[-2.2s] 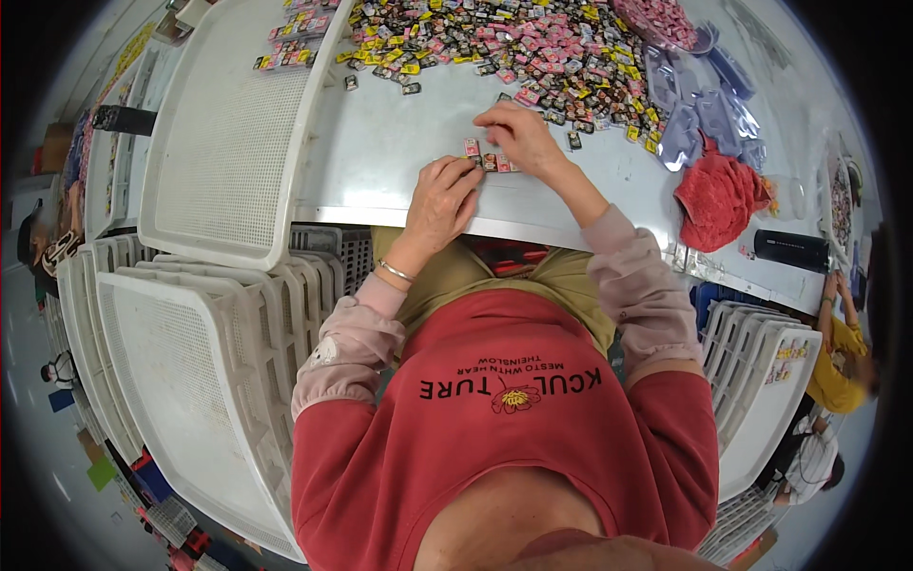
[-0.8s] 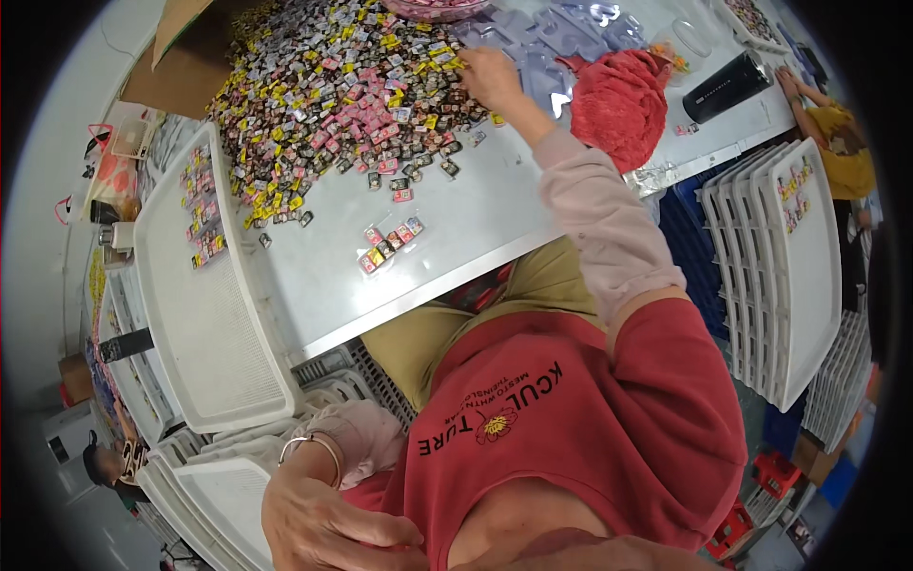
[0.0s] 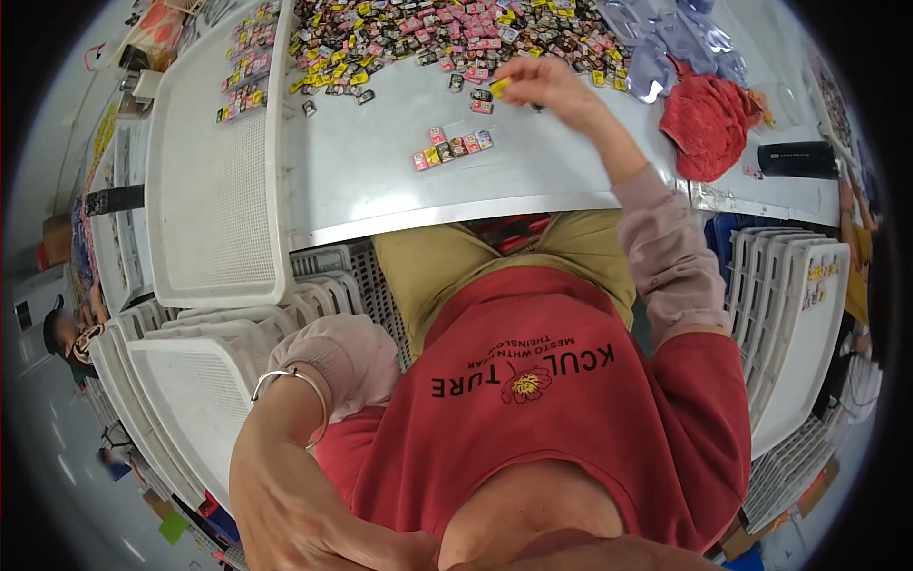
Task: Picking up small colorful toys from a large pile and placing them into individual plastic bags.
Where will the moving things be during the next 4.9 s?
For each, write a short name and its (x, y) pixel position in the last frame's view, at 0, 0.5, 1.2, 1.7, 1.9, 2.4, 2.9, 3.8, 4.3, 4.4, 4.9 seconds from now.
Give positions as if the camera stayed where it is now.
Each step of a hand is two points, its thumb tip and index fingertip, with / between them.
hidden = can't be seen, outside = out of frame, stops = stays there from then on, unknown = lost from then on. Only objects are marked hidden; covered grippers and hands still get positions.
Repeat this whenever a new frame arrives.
small yellow toy: (501, 87) (474, 104) (469, 106) (465, 111) (452, 125) (446, 137) hidden hidden (455, 132) stops
small white and blue toy: hidden hidden hidden hidden hidden hidden hidden (472, 109) (491, 101) (485, 109) (481, 112)
left hand: outside (454, 163)/(433, 127) (465, 168)/(443, 129) (466, 169)/(450, 138) (464, 170)/(452, 142) (460, 174)/(451, 146) (462, 168)/(461, 130) (467, 162)/(460, 129) (400, 155)/(402, 129) (413, 158)/(415, 134) (441, 163)/(438, 132)
right hand: (510, 86)/(494, 71) (476, 111)/(468, 95) (464, 110)/(457, 102) (460, 112)/(458, 102) (454, 124)/(459, 118) (456, 133)/(451, 130) (576, 92)/(570, 79) (480, 111)/(469, 97) (494, 98)/(486, 91) (488, 105)/(481, 99) (489, 112)/(476, 102)

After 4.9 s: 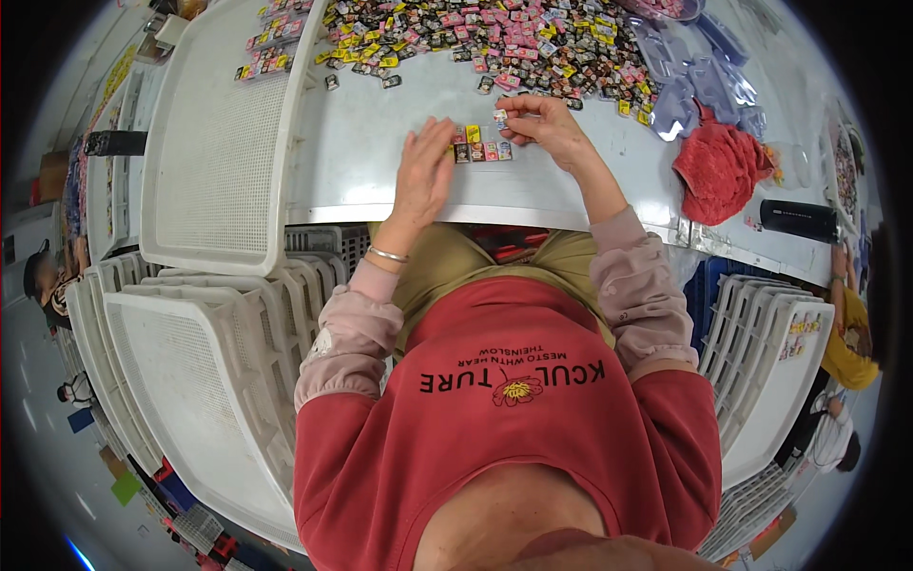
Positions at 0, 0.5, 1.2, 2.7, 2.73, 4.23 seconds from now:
small white and blue toy: (501, 118) (501, 123) (496, 116) (504, 135) (506, 139) hidden
left hand: (453, 162)/(456, 131) (479, 171)/(469, 134) (483, 175)/(473, 140) (475, 123)/(482, 112) (481, 125)/(489, 114) (487, 179)/(480, 134)
right hand: (509, 120)/(497, 108) (504, 118)/(498, 113) (498, 120)/(487, 111) (525, 124)/(517, 114) (521, 125)/(514, 116) (494, 146)/(491, 123)

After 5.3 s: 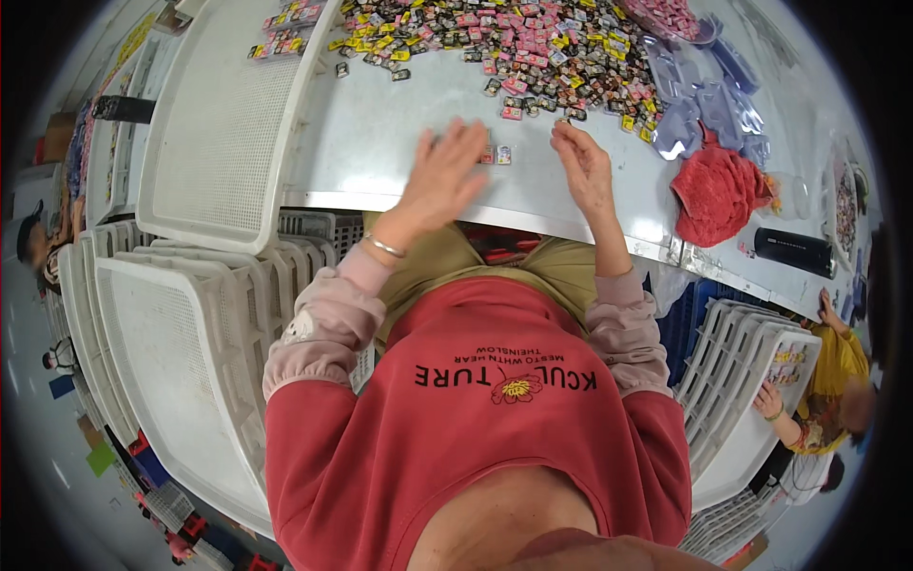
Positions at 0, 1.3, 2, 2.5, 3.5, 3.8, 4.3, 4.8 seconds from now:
clear blister pack filled with colorful toys: (489, 154) (443, 119) (273, 54) (291, 46) (282, 44) stops
left hand: (477, 173)/(473, 128) (397, 119)/(417, 119) (241, 66)/(251, 65) (257, 58)/(248, 69) (255, 49)/(234, 43) (356, 51)/(357, 39) (503, 125)/(509, 114) (494, 146)/(499, 137)
right hand: (556, 143)/(556, 126) (500, 106)/(496, 108) (515, 143)/(508, 147) (511, 152)/(506, 154) (706, 116)/(708, 111) (646, 78)/(654, 81) stops

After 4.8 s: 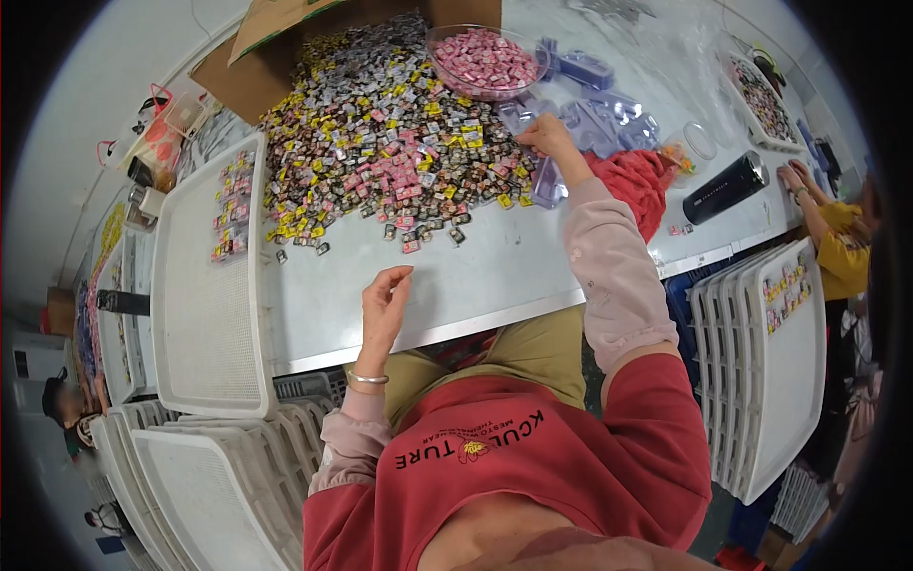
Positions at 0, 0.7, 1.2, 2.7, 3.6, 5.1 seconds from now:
empty clear blister pack: hidden hidden (389, 280) (395, 282) (407, 292) (403, 311)
small black toy: hidden hidden hidden (378, 234) (379, 242) (390, 303)
left hand: (408, 280)/(410, 270) (419, 286)/(421, 277) (359, 269)/(356, 255) (378, 309)/(358, 283) (396, 313)/(376, 296) (391, 312)/(377, 300)
right hand: (516, 137)/(525, 140) (584, 82)/(587, 86) (405, 270)/(401, 254) (458, 206)/(458, 172) (388, 247)/(380, 235) (391, 291)/(390, 287)

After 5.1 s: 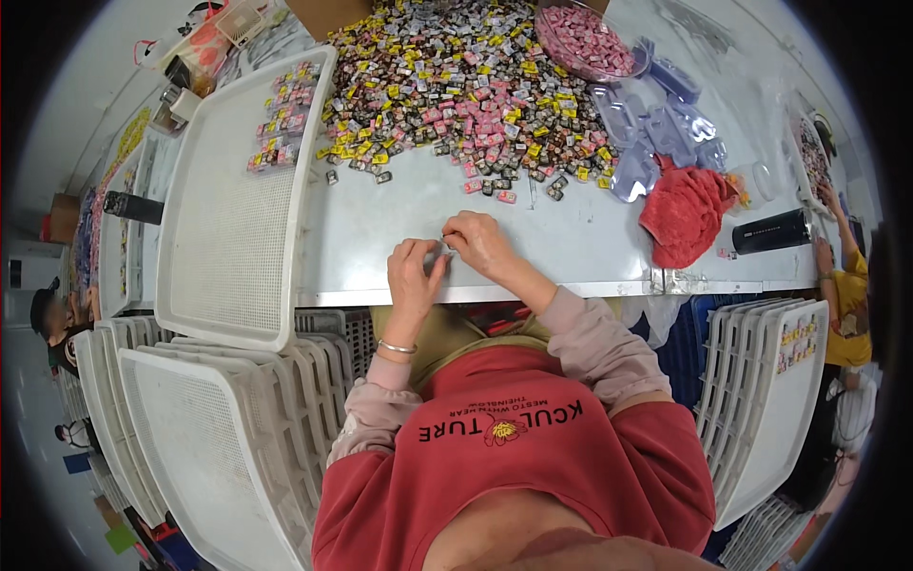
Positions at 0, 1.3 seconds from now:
empty clear blister pack: (459, 261) (477, 231)
right hand: (449, 238)/(449, 233) (556, 52)/(572, 41)

